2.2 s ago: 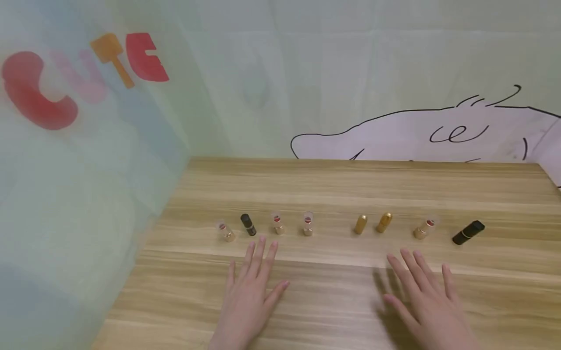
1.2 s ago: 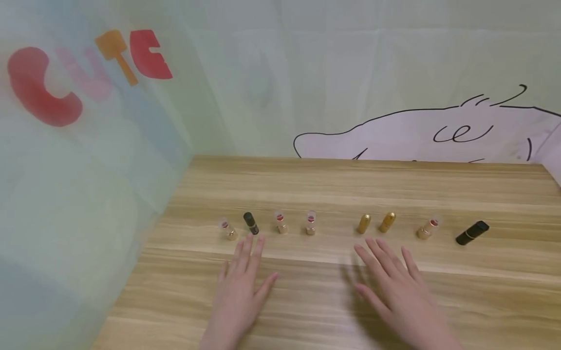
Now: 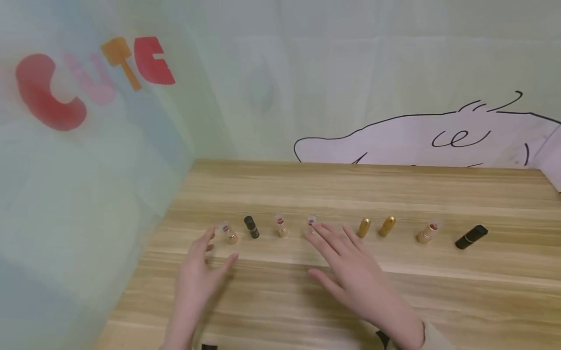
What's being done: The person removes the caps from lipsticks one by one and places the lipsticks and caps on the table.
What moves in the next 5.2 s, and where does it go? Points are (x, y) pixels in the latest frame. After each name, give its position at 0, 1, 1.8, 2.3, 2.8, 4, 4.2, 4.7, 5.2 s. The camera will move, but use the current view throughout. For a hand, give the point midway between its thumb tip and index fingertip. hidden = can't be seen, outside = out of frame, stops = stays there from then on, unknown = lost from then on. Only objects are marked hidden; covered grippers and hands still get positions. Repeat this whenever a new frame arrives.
right hand: (296, 250) (231, 234) (211, 228) (209, 228) (210, 233) (215, 234) stops

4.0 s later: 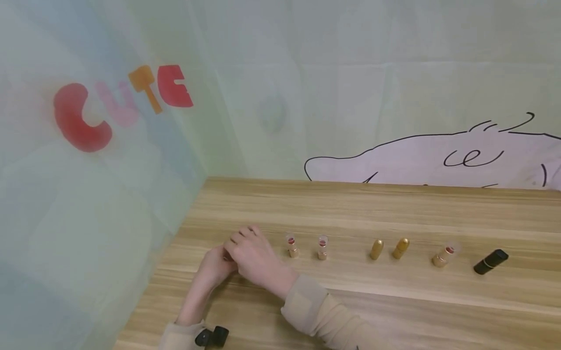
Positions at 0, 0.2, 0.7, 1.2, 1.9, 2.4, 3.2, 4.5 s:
right hand: (226, 250) (226, 251) (225, 252) (226, 252) (225, 253) (226, 253) (225, 249) (226, 236)

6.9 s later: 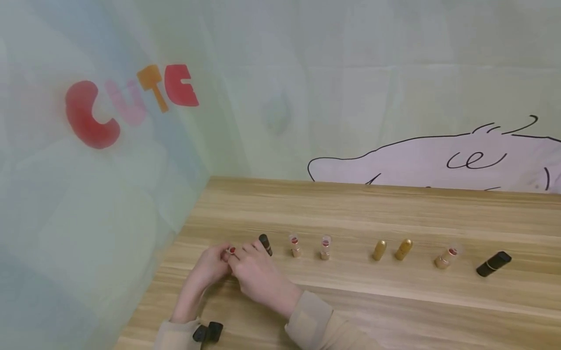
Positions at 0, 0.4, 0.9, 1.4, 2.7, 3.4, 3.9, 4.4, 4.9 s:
left hand: (225, 260) (225, 261) (225, 261) (227, 259) (226, 260) (225, 252) (236, 242) (245, 246) (248, 249)
right hand: (226, 265) (225, 266) (227, 266) (229, 268) (230, 255) (239, 242) (241, 242) (245, 241) (251, 241)

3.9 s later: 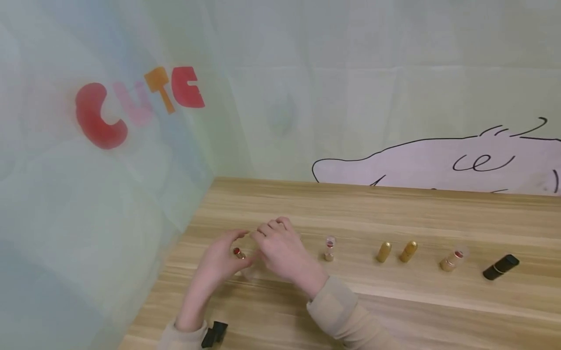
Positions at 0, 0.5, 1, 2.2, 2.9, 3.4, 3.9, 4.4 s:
left hand: (241, 242) (250, 247) (253, 250) (256, 251) (259, 249) (259, 244) (258, 237) (260, 233)
right hand: (246, 243) (250, 241) (256, 241) (255, 241) (255, 240) (254, 236) (256, 231) (263, 225)

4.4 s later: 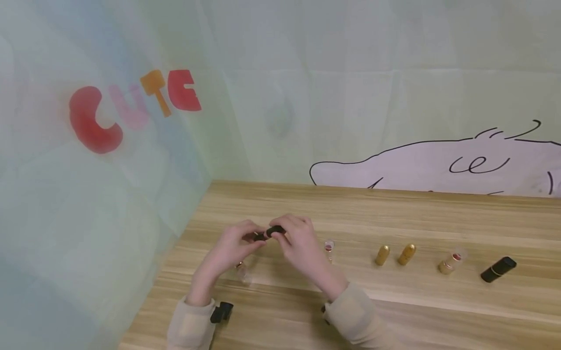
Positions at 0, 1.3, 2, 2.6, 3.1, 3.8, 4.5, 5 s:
black lipstick cap: (275, 230) (284, 227) (288, 229) (279, 244) (278, 252) hidden hidden hidden
left hand: (258, 237) (257, 239) (252, 233) (251, 237) (250, 241) (250, 249) (250, 251) (252, 254)
right hand: (261, 229) (270, 226) (273, 227) (267, 243) (266, 249) (263, 256) (259, 258) (263, 260)

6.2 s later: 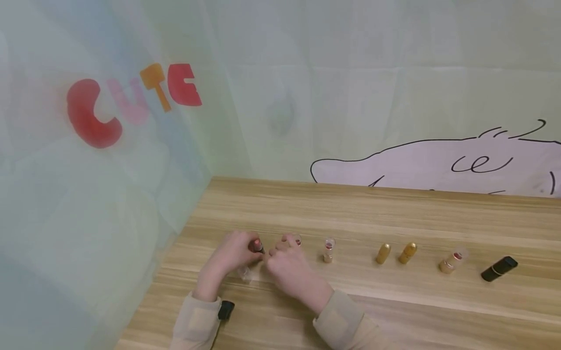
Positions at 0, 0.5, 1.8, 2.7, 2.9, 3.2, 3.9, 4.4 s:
left hand: (252, 252) (253, 252) (235, 226) (279, 244) (283, 249) (285, 250) (283, 255) (284, 255)
right hand: (261, 262) (261, 264) (253, 251) (285, 233) (285, 236) (284, 240) stops

